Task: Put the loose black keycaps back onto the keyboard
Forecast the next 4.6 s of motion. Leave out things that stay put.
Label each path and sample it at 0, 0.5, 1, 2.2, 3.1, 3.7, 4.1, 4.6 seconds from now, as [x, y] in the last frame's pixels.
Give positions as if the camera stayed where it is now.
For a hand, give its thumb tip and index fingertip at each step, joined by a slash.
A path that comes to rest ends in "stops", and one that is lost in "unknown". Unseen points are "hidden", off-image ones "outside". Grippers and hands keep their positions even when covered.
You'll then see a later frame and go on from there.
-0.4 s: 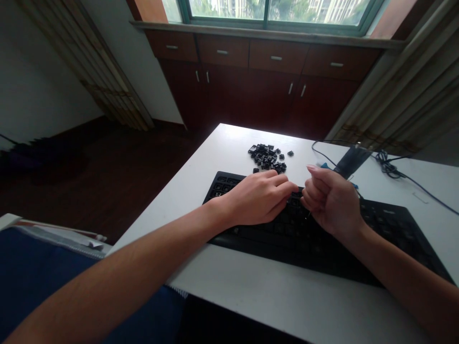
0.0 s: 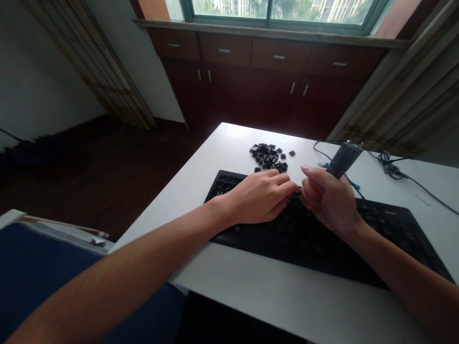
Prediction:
dark grey keycap puller: [334, 171] [349, 181] [338, 174] [339, 178] [356, 178] [377, 173] [341, 212] [324, 214]
black keycap: hidden hidden hidden hidden [300, 208] [307, 203] [314, 200] [304, 197]
left hand: [289, 196]/[296, 194] [291, 197]/[296, 195] [292, 197]/[294, 196] [294, 199]/[294, 197] [307, 217]/[304, 211] [310, 212]/[309, 203] [312, 206]/[313, 196] [302, 201]/[309, 198]
right hand: [300, 166]/[324, 193] [311, 171]/[337, 201] [302, 168]/[326, 196] [312, 178]/[337, 200] [327, 172]/[346, 198] [327, 177]/[338, 193] [323, 212]/[306, 201] [318, 214]/[306, 206]

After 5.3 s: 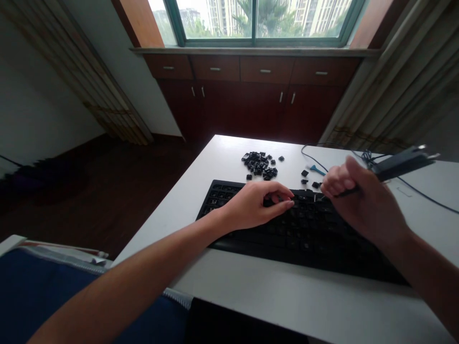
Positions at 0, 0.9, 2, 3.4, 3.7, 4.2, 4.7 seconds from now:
dark grey keycap puller: [373, 175] [321, 192] [331, 205] [322, 232] [325, 219] [321, 227] [332, 178]
black keycap: hidden [300, 191] [296, 204] [289, 209] [292, 209] [290, 210] hidden
left hand: [294, 207]/[295, 199] [297, 199]/[297, 185] [294, 211]/[296, 211] [294, 202]/[289, 205] [295, 203]/[288, 206] [295, 203]/[288, 206] [291, 194]/[287, 199]
right hand: [348, 159]/[351, 189] [307, 186]/[296, 199] [305, 212]/[295, 201] [303, 228]/[291, 223] [307, 220]/[295, 216] [300, 224]/[294, 222] [312, 168]/[312, 178]

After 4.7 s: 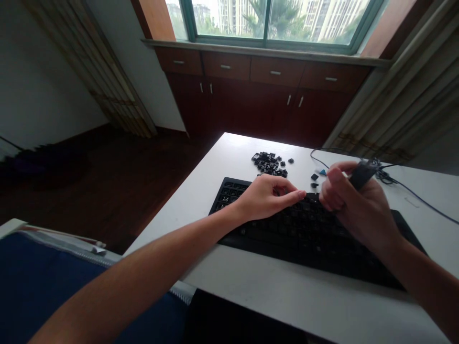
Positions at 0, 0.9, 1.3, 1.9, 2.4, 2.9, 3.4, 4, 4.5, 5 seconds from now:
dark grey keycap puller: [354, 183] [357, 189] [328, 192] [374, 202] [369, 190] [336, 176] [355, 197] [359, 225] [339, 228] [361, 224]
black keycap: [314, 177] [314, 177] [314, 177] [314, 177] [314, 177] [314, 177] [319, 188] [322, 207] [315, 205] [323, 202]
left hand: [309, 195]/[300, 200] [301, 182]/[297, 188] [302, 182]/[296, 188] [311, 228]/[308, 225] [309, 227]/[306, 221] [308, 226]/[306, 221] [310, 212]/[321, 191] [311, 217]/[328, 205] [310, 210]/[317, 201] [310, 208]/[315, 199]
right hand: [334, 171]/[332, 181] [321, 171]/[338, 205] [308, 174]/[321, 202] [344, 190]/[363, 213] [350, 183]/[352, 189] [321, 176]/[323, 176] [329, 194]/[323, 187] [329, 218]/[316, 211] [324, 221]/[322, 202] [339, 216]/[329, 196]

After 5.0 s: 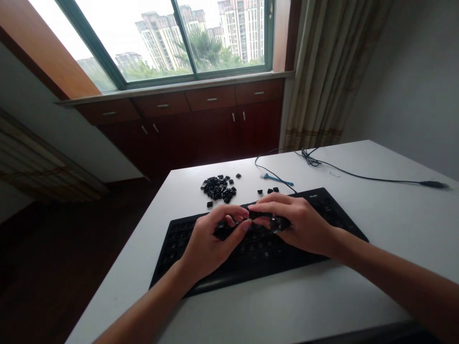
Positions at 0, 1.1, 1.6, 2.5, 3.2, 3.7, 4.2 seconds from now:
dark grey keycap puller: [280, 223] [355, 216] [354, 217] [352, 208] [352, 188] [334, 189] [351, 182]
black keycap: [252, 214] [320, 209] [319, 208] [320, 208] hidden hidden hidden
left hand: [245, 223]/[246, 213] [255, 246]/[265, 240] stops
right hand: [264, 222]/[250, 209] [339, 219]/[323, 213] [339, 219]/[325, 216] [336, 214]/[323, 210] [344, 169]/[341, 181] [307, 180]/[332, 203] [324, 171]/[349, 195]

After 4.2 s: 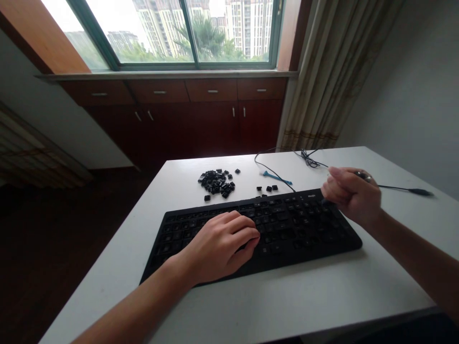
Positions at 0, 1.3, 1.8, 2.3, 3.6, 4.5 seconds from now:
dark grey keycap puller: [353, 184] [286, 178] [287, 221] [276, 231] [281, 223] [283, 219]
black keycap: [269, 188] [270, 183] [256, 190] [242, 206] [229, 195] [228, 196]
black keycap: [275, 187] [274, 181] [262, 197] [250, 212] [251, 198] [253, 201]
left hand: [253, 243]/[261, 239] [255, 244]/[263, 238] [252, 230]/[249, 203] [243, 227]/[257, 212] [233, 202]/[232, 191] [231, 199]/[233, 188]
right hand: [327, 172]/[349, 197] [271, 186]/[270, 183] [265, 188]/[259, 194] [252, 203]/[251, 210] [256, 198]/[248, 195] [259, 196]/[252, 190]

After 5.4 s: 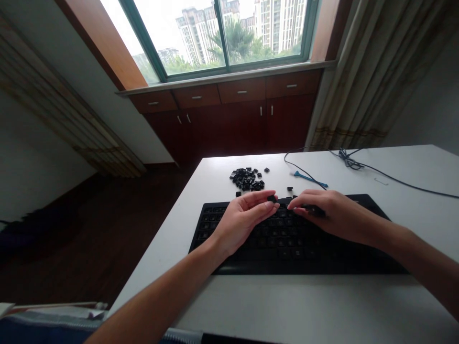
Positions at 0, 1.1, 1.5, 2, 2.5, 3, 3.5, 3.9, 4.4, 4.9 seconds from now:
dark grey keycap puller: [317, 211] [317, 213] [317, 216] [316, 216] [344, 186] [302, 187] [313, 186] [296, 188] [308, 180] [315, 224]
black keycap: [273, 199] [274, 201] [274, 203] [274, 203] [272, 201] [259, 189] [264, 191] [263, 192] [270, 198] [281, 207]
left hand: [272, 204]/[275, 192] [276, 209]/[277, 195] [276, 209]/[278, 195] [276, 209]/[279, 196] [273, 206]/[276, 194] [259, 192]/[260, 181] [268, 200]/[267, 184] [269, 200]/[268, 185] [276, 206]/[274, 190] [284, 219]/[284, 202]
right hand: [298, 213]/[287, 211] [300, 216]/[291, 214] [300, 219]/[293, 220] [304, 218]/[293, 219] [319, 171]/[342, 193] [278, 175]/[300, 202] [281, 173]/[303, 201] [276, 176]/[298, 200] [282, 175]/[301, 195] [296, 219]/[281, 207]

